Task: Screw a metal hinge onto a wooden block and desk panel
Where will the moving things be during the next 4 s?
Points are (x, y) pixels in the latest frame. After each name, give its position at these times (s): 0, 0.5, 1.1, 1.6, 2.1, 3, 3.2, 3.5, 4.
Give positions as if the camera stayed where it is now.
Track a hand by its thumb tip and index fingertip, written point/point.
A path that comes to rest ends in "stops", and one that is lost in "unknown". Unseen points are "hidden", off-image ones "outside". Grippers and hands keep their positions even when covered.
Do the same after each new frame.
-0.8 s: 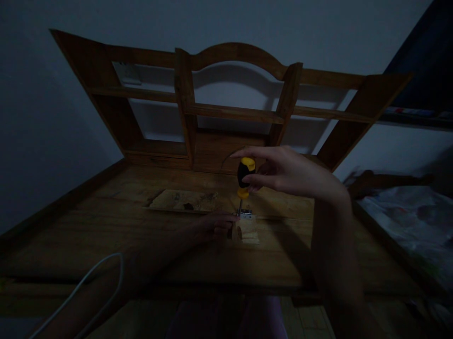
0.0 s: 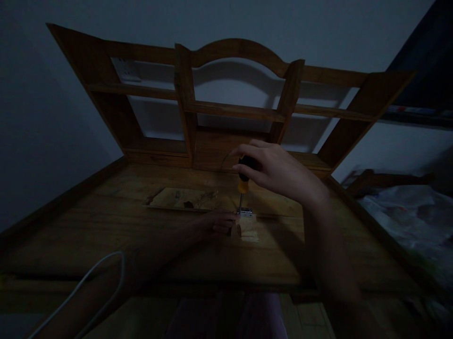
right hand: (239, 167)/(232, 159) (249, 171)/(230, 156) (241, 169)/(235, 159) (245, 171)/(227, 149) (240, 169)/(226, 146) (234, 171)/(220, 149) (234, 170)/(223, 148) (235, 169)/(226, 150) (236, 169)/(228, 151)

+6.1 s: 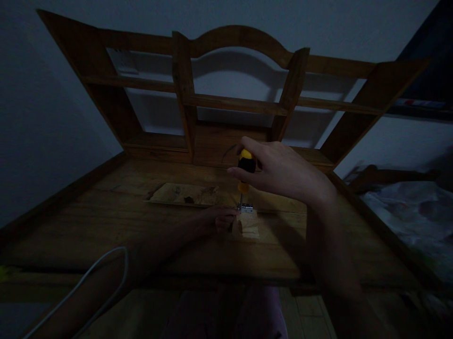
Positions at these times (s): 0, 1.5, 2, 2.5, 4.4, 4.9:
yellow and black screwdriver: (244, 181) (246, 180) (242, 181) (241, 181) (286, 166) (284, 169)
right hand: (236, 171)/(237, 158) (239, 169)/(235, 156) (238, 172)/(228, 156) (236, 178)/(225, 161) (298, 175)/(293, 170) (293, 179)/(291, 175)

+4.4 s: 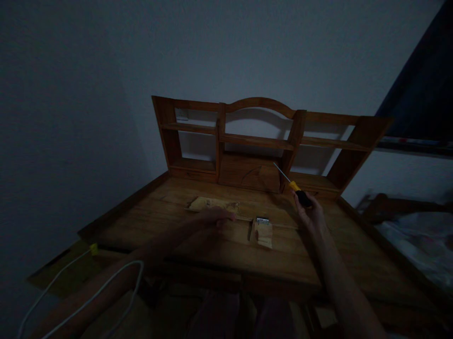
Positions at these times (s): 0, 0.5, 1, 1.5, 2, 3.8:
yellow and black screwdriver: (294, 187) (293, 189) (294, 194) (303, 198) (293, 215) (282, 219)
right hand: (305, 194)/(301, 190) (301, 198)/(299, 195) (299, 198)/(296, 198) (294, 203)/(295, 202) (284, 225)/(285, 223) (270, 227)/(277, 228)

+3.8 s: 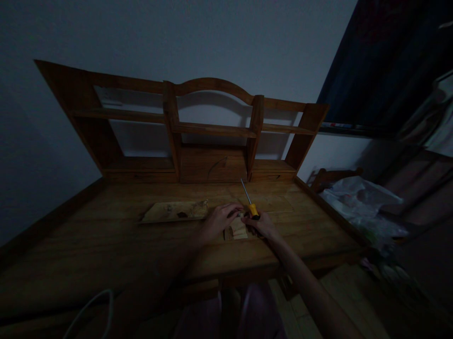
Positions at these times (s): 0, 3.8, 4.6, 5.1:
yellow and black screwdriver: (253, 208) (264, 182) (239, 180) (254, 178)
left hand: (238, 213)/(243, 210) (239, 244)/(238, 205) (233, 246)/(233, 203) (223, 210)/(219, 217)
right hand: (242, 219)/(249, 217) (266, 189)/(264, 189) (239, 177)/(241, 163) (256, 176)/(255, 161)

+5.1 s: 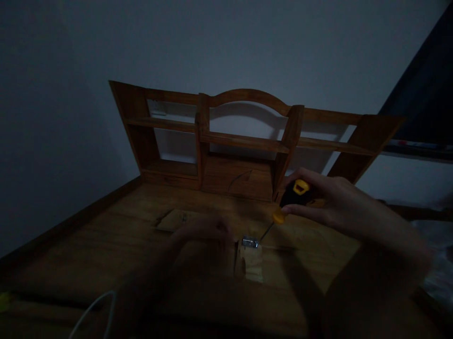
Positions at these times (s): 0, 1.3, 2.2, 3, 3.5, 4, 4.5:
yellow and black screwdriver: (282, 212) (278, 218) stops
small metal screw: (258, 244) (270, 256) (269, 255) stops
left hand: (238, 239)/(232, 244) (248, 254)/(240, 257) (243, 253)/(239, 256) stops
right hand: (286, 211)/(287, 188) (276, 215)/(278, 197) (275, 217)/(275, 198) (271, 214)/(272, 197) stops

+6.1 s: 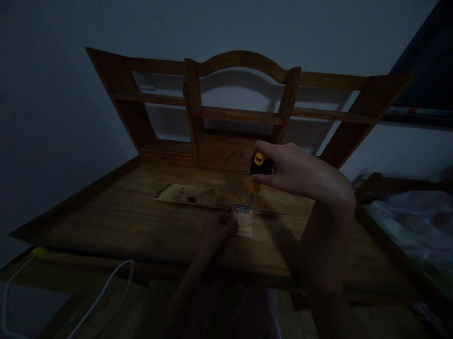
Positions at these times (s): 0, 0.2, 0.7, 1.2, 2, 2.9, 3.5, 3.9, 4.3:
yellow and black screwdriver: (256, 184) (256, 183) (256, 182) (256, 181) (255, 182) (248, 179) (250, 177) (248, 178) (251, 180)
right hand: (252, 179)/(255, 164) (253, 177)/(256, 161) (252, 178)/(254, 162) (252, 177)/(255, 160) (252, 178)/(254, 161) (238, 168)/(240, 161) (244, 160)/(250, 157) (240, 160)/(246, 158) (243, 167)/(244, 164)

